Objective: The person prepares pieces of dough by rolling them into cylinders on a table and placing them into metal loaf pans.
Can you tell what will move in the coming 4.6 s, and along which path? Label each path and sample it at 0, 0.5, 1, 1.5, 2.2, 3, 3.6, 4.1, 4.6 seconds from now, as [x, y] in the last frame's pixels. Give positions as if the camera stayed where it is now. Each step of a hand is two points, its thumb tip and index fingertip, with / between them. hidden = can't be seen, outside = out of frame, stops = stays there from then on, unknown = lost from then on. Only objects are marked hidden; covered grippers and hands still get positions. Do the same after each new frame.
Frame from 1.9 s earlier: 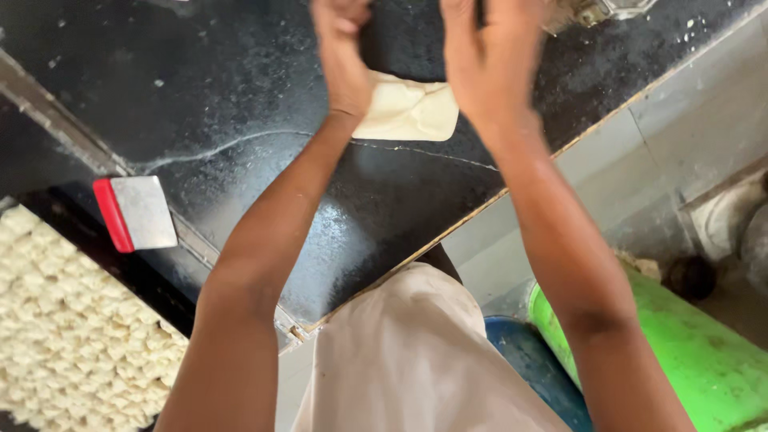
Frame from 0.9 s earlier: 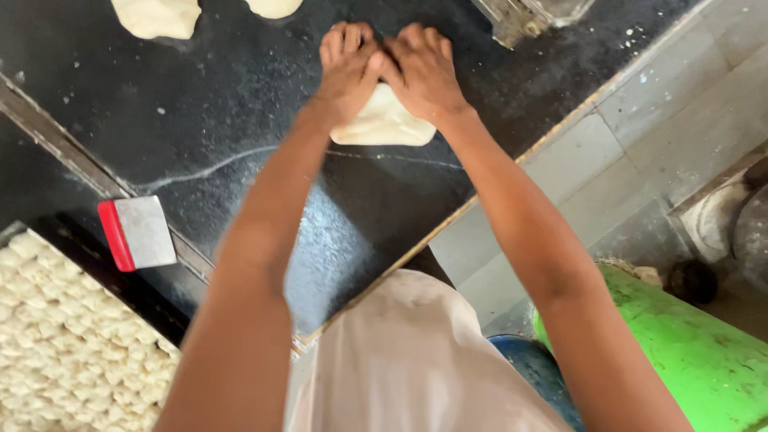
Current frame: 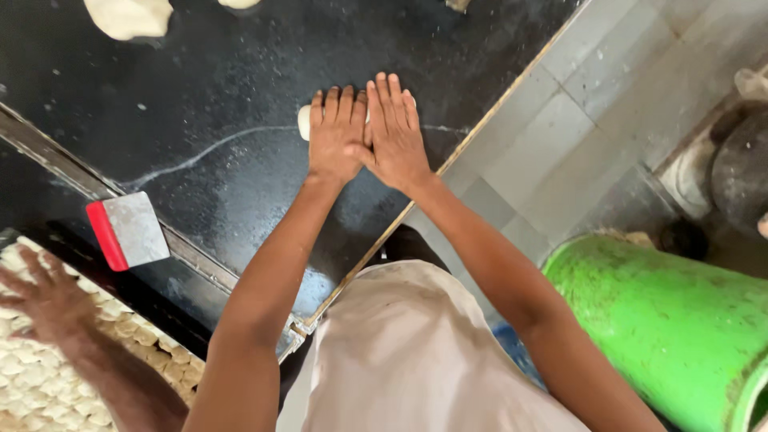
piece of pale dough: [358, 120] [356, 39] [359, 92] [391, 121] [391, 197] [416, 106] [405, 103] [371, 93] [387, 151]
left hand: [371, 121]/[362, 91] [364, 33]/[349, 34] [370, 118]/[371, 86] [353, 139]/[316, 100] [361, 173]/[328, 165] [398, 60]/[387, 56] [366, 90]/[366, 49] [375, 101]/[359, 84] [331, 162]/[285, 135]
right hand: [344, 154]/[375, 88] [344, 47]/[378, 23] [333, 155]/[331, 67] [346, 170]/[356, 112] [408, 181]/[430, 175] [409, 57]/[421, 23] [376, 80]/[390, 59] [350, 120]/[365, 56] [491, 86]/[426, 77]

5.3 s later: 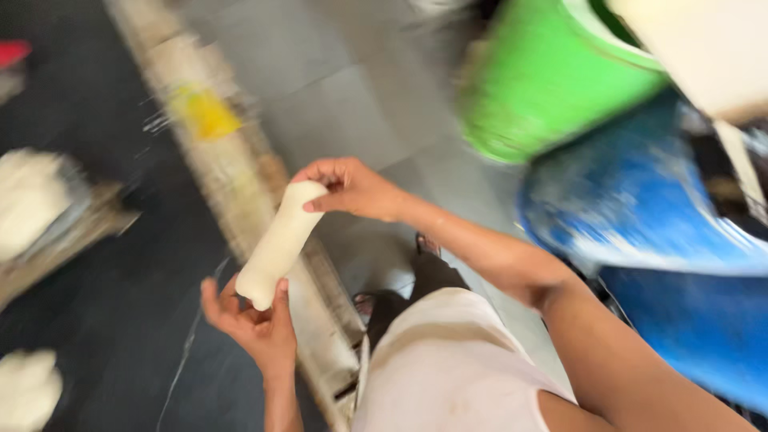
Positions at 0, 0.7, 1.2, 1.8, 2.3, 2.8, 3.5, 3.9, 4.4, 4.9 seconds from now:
piece of pale dough: [280, 244] outside outside outside hidden hidden hidden hidden hidden hidden
piece of pale dough: outside outside outside outside outside outside outside outside [124, 386] [148, 379]
left hand: [286, 286]/[230, 279] outside outside [502, 151]/[523, 131] [206, 411]/[188, 410] outside outside outside [120, 402]/[129, 375] [117, 397]/[145, 369]
right hand: [309, 209]/[293, 187] outside outside [647, 100]/[655, 78] [342, 297]/[317, 274] [257, 315]/[247, 295] [151, 344]/[132, 335] [100, 399]/[131, 394] [98, 366]/[103, 345] [117, 365]/[131, 354]

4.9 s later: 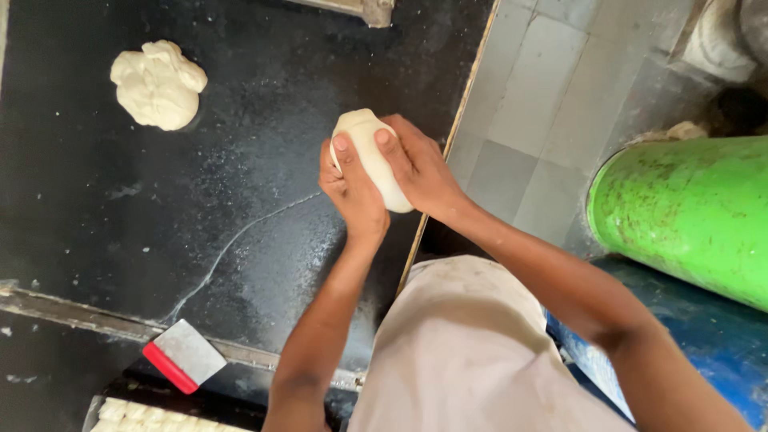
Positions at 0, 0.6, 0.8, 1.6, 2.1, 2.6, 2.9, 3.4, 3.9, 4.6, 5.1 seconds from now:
piece of pale dough: [371, 158] [357, 192] [336, 131] [355, 158] [313, 165] [342, 149] [352, 139] [348, 139] [349, 113] [359, 158] [334, 104]
left hand: [334, 139]/[353, 129] [272, 186]/[206, 190] [267, 185]/[206, 183] [261, 155]/[230, 134] [256, 160]/[230, 141] [341, 109]/[309, 77] [342, 92]/[318, 57] [376, 202]/[358, 149] [358, 147]/[345, 100] [358, 151]/[333, 126] [310, 51]/[284, 21]
right hand: [378, 124]/[381, 120] [354, 228]/[351, 215] [319, 110]/[323, 93] [332, 157]/[353, 140] [304, 136]/[312, 109] [327, 73]/[330, 37] [333, 66]/[332, 38] [374, 204]/[366, 153] [365, 134]/[354, 96] [361, 153]/[364, 112] [326, 61]/[317, 27]

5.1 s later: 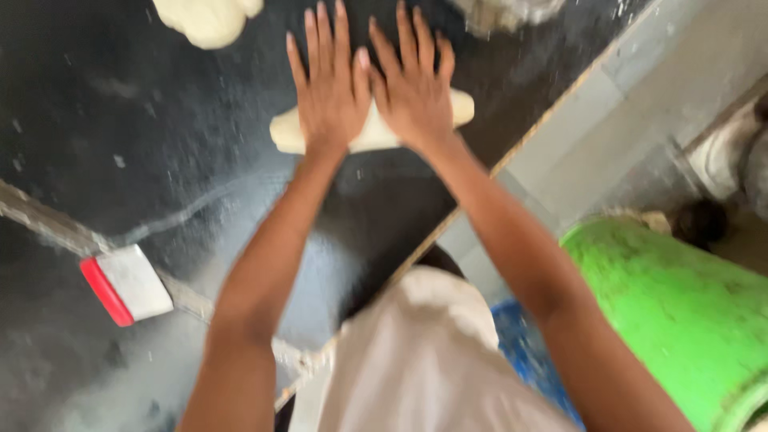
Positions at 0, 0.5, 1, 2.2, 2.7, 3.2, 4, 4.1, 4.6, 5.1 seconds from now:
piece of pale dough: [372, 124] [400, 129] [407, 189] [394, 176] [395, 149] [391, 135] [394, 164] [389, 177] [388, 147] [375, 219]
left hand: [360, 54]/[341, 7] [341, 131]/[326, 98] [398, 230]/[382, 168] [329, 83]/[311, 37] [408, 107]/[394, 57] [403, 94]/[395, 64] [388, 205]/[391, 180] [400, 184]/[399, 154] [401, 157]/[403, 112] [384, 244]/[381, 209]
right hand: [374, 70]/[377, 29] [461, 113]/[468, 90] [429, 221]/[443, 178] [421, 102]/[427, 60] [420, 72]/[410, 47] [397, 72]/[403, 51] [397, 212]/[408, 180] [402, 207]/[418, 168] [365, 214]/[420, 127] [373, 331]/[405, 240]

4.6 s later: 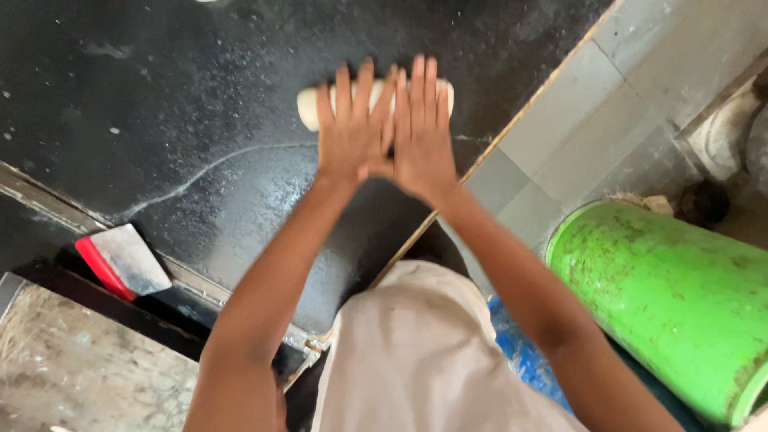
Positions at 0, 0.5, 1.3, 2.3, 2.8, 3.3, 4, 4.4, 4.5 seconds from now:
piece of pale dough: [376, 103] [364, 170] [378, 116] [381, 169] [369, 131] [364, 106] [341, 133] [346, 135] [338, 125]
left hand: [390, 118]/[389, 72] [378, 203]/[373, 166] [336, 152]/[271, 133] [394, 171]/[386, 127] [377, 143]/[384, 114] [352, 90]/[338, 43] [357, 160]/[343, 125] [300, 160]/[248, 138] [293, 159]/[248, 141]
right hand: [357, 170]/[405, 82] [370, 281]/[396, 192] [341, 116]/[354, 76] [373, 211]/[405, 150] [366, 169]/[400, 90] [365, 66]/[377, 36] [347, 182]/[357, 116] [470, 52]/[409, 65] [467, 56]/[424, 73]

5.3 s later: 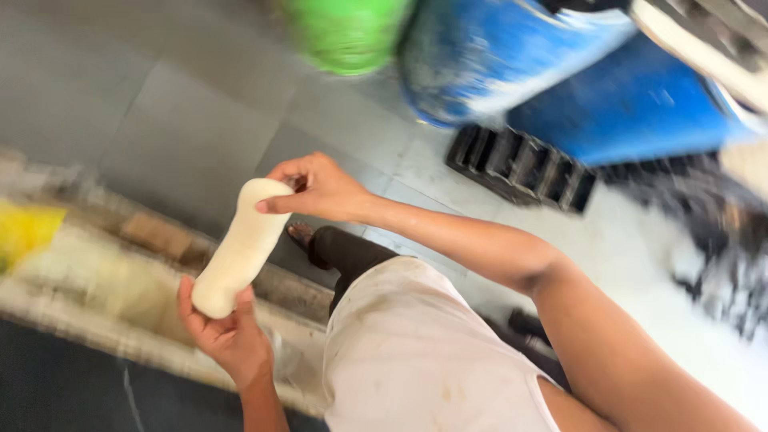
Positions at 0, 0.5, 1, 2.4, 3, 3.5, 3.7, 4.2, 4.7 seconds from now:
piece of pale dough: [242, 247] [531, 200] [640, 199] [600, 193] [584, 206] [604, 221] [628, 221] [677, 88] outside
black four-compartment loaf pan: [520, 168] [520, 168] [520, 168] [520, 168] [516, 205] [518, 214] [523, 226] [485, 123] outside
left hand: [246, 293]/[183, 283] [525, 222]/[521, 177] [656, 190]/[697, 170] [615, 179]/[629, 183] [519, 194]/[507, 182] [511, 188]/[506, 186] [519, 206]/[510, 201] [466, 142]/[459, 156] [495, 89]/[486, 95]
right hand: [264, 211]/[263, 201] [596, 205]/[592, 196] [677, 224]/[683, 223] [609, 203]/[610, 211] [594, 222]/[599, 221] [616, 237]/[617, 238] [639, 239]/[642, 240] [714, 107]/[722, 114] outside

